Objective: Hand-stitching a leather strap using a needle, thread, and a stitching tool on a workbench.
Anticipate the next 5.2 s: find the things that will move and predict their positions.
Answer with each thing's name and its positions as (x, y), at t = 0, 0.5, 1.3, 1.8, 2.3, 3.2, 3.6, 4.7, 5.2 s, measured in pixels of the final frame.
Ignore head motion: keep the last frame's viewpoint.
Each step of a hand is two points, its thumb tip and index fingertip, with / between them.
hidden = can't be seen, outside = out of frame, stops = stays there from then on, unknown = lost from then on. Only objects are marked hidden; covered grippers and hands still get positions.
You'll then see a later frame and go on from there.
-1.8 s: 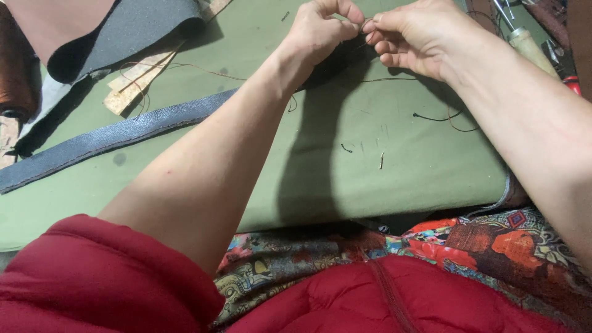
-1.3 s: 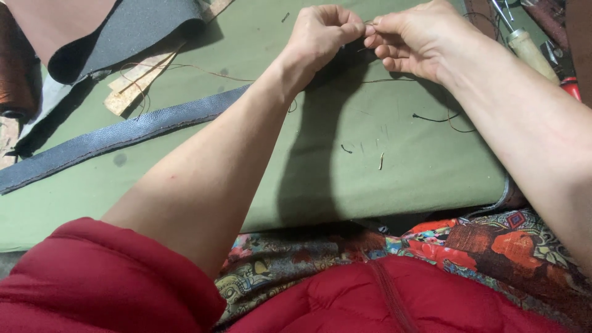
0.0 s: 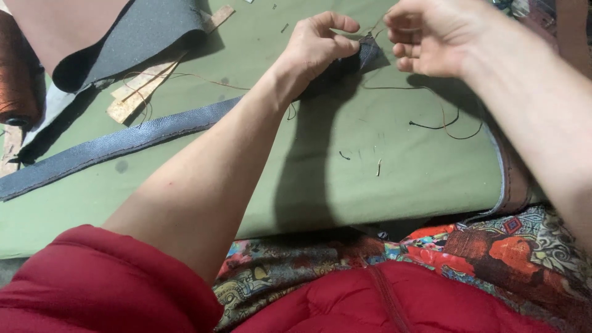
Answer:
long black leather strap: (190, 121) (196, 119) (179, 117) (255, 99) (217, 112) (270, 91) (159, 124) (175, 118) (174, 118)
thin brown stitching thread: (377, 27) (400, 32) (372, 33) (351, 39) (322, 43) (357, 39) (353, 40) (363, 53) (343, 59)
left hand: (357, 46)/(357, 31) (356, 45)/(357, 35) (360, 38)/(363, 25) (336, 44)/(339, 47) (283, 50)/(285, 50) (346, 36)/(348, 42) (341, 38)/(344, 43) (352, 26)/(328, 32) (357, 24)/(334, 36)
right hand: (385, 21)/(396, 20) outside/(569, 9) (381, 26)/(372, 29) (368, 34)/(369, 38) (369, 35)/(372, 37) (369, 32)/(373, 34) (369, 33)/(374, 34) (364, 49)/(371, 51) (341, 61)/(345, 66)

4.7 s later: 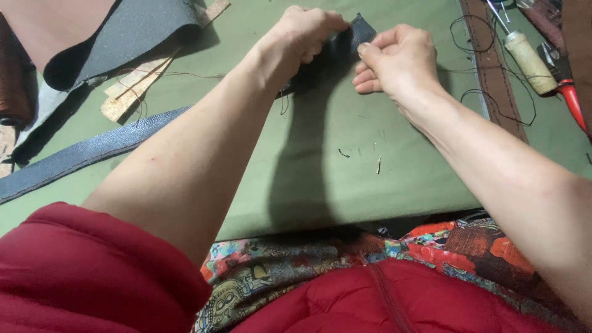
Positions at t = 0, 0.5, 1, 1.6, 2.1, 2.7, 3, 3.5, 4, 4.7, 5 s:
long black leather strap: (166, 119) (166, 119) (166, 119) (168, 118) (185, 114) (177, 116) (172, 117) (166, 117) (166, 118) (163, 119) (171, 119)
thin brown stitching thread: (359, 50) (338, 57) (365, 22) (347, 32) (350, 33) (350, 33) (352, 33) (344, 36) (334, 38) (361, 85) (361, 85)
left hand: (348, 22)/(323, 29) (353, 20)/(329, 33) (354, 19)/(335, 34) (332, 30)/(337, 34) (347, 41)/(337, 46) (344, 42)/(339, 46) (343, 27)/(337, 37) (326, 35)/(327, 22) (319, 19)/(311, 13) (356, 37)/(361, 24) (348, 27)/(355, 28)
right hand: (360, 46)/(368, 49) (337, 58)/(340, 64) (373, 11)/(381, 28) (363, 33)/(363, 28) (354, 25)/(360, 25) (356, 24)/(365, 26) (366, 22)/(363, 22) (369, 21)/(364, 21) (373, 23)/(367, 18) (372, 21)/(368, 18) (369, 38)/(390, 22)

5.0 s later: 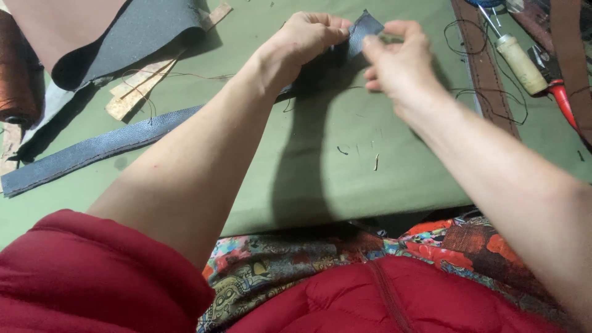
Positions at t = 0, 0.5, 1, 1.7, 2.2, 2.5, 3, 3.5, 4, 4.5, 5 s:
long black leather strap: (176, 118) (170, 120) (171, 118) (179, 120) (175, 121) (184, 116) stops
wooden-handled stitching awl: (515, 56) (515, 56) (515, 56) (515, 56) (515, 61) (525, 65) (468, 45) (394, 81) (391, 83) (390, 85) (396, 84)
thin brown stitching thread: (355, 87) (341, 58) (353, 42) (374, 52) (212, 76) stops
left hand: (347, 32)/(353, 33) (346, 22)/(356, 22) (356, 26)/(357, 27) (342, 19)/(344, 22) (345, 28)/(346, 32) (358, 33)/(356, 34) (358, 33)/(354, 36) (354, 34)/(354, 36) (355, 34)/(354, 38) (350, 39)/(354, 39) (346, 43)/(353, 42)
right hand: (367, 42)/(386, 27) (337, 64)/(345, 62) (346, 17)/(372, 35) (393, 81)/(379, 69) (507, 40)/(519, 29) (510, 49)/(525, 47) (449, 13)/(453, 34) (376, 59)/(364, 38) (374, 61)/(391, 24) (373, 64)/(384, 23) (373, 64)/(368, 36)

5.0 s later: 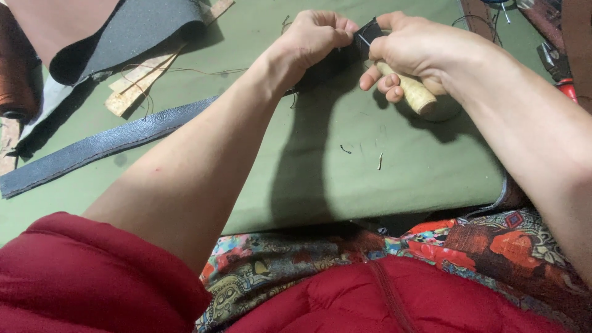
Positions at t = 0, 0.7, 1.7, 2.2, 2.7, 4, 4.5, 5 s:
wooden-handled stitching awl: (400, 80) (403, 80) (394, 86) (396, 79) (399, 66) (381, 87) stops
left hand: (349, 38)/(356, 37) (356, 36)/(354, 38) (352, 41)/(355, 40) (351, 40)/(353, 38) (351, 40)/(353, 37) (336, 35)/(353, 33) (353, 40)/(355, 44) (350, 33)/(351, 42)
right hand: (376, 59)/(371, 30) (377, 56)/(379, 20) (376, 64)/(373, 26) (368, 55)/(364, 59) (361, 50)/(366, 50) (359, 68)/(368, 38) (365, 59)/(373, 31) (372, 58)/(373, 27)

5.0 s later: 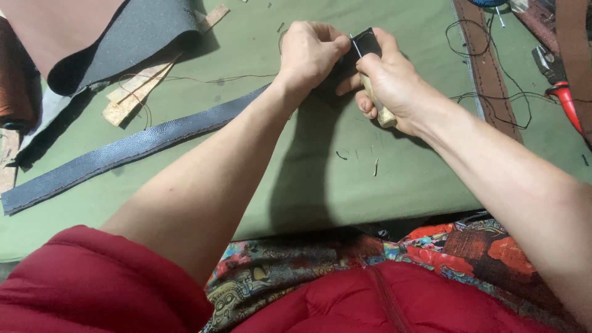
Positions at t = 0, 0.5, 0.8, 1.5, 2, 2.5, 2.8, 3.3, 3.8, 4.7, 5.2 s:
long black leather strap: (192, 125) (191, 125) (273, 93) (273, 94) (273, 95) (249, 103) (247, 104) (247, 104) (255, 101) (158, 130) (157, 130)
thin brown stitching thread: (211, 80) (211, 80) (340, 34) (348, 35) (347, 34) (342, 37) (349, 28) (346, 35) (343, 39) (354, 37) (352, 37)
left hand: (343, 41)/(345, 50) (343, 39)/(343, 49) (339, 30)/(331, 44) (342, 37)/(341, 44) (341, 32)/(338, 40) (334, 38)/(332, 40) (347, 22)/(348, 25) (342, 36)/(336, 38) (332, 41)/(336, 46) (355, 31)/(343, 37) (352, 33)/(329, 41)
right hand: (364, 66)/(366, 35) (364, 64)/(366, 36) (366, 55)/(372, 23) (352, 69)/(382, 31) (373, 53)/(376, 29) (359, 55)/(369, 44) (358, 57)/(372, 45) (356, 57)/(365, 45) (358, 56)/(366, 45) (363, 51)/(365, 50) (363, 53)/(365, 51)

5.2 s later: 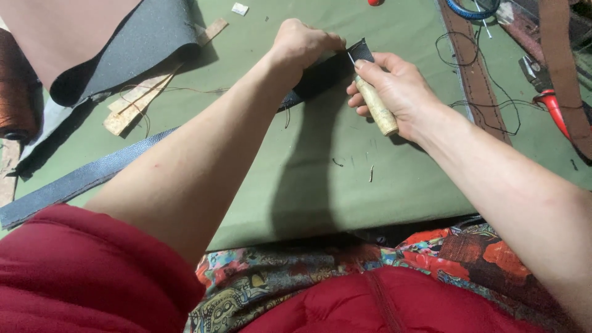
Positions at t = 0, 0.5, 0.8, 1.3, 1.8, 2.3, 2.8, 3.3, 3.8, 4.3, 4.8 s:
long black leather strap: (157, 139) (167, 135) (175, 133) (188, 134) (188, 133) (187, 132) (184, 132) (183, 135) stops
wooden-handled stitching awl: (372, 98) (369, 103) (368, 103) (368, 108) (376, 89) (368, 99) (363, 94) (359, 98) (366, 89) (377, 93) (389, 95)
thin brown stitching thread: (347, 48) (347, 49) (346, 50) (343, 48) (346, 54) (345, 53) (347, 41) (342, 42) (348, 39) (356, 38) (344, 43)
left hand: (347, 45)/(324, 52) (342, 45)/(335, 45) (344, 57)/(340, 52) (335, 51)/(336, 53) (333, 51)/(336, 54) (338, 48)/(337, 51) (341, 42)/(326, 58) (336, 43)/(315, 57) (333, 42)/(322, 58) (327, 40)/(321, 52) (323, 43)/(316, 50)
right hand: (357, 63)/(359, 61) (353, 67)/(379, 55) (351, 66)/(361, 57) (352, 76)/(350, 49) (350, 56)/(352, 65) (351, 65)/(349, 63) (362, 71)/(353, 38) (356, 66)/(349, 35) (360, 61)/(357, 34) (374, 61)/(371, 31) (367, 68)/(354, 49)

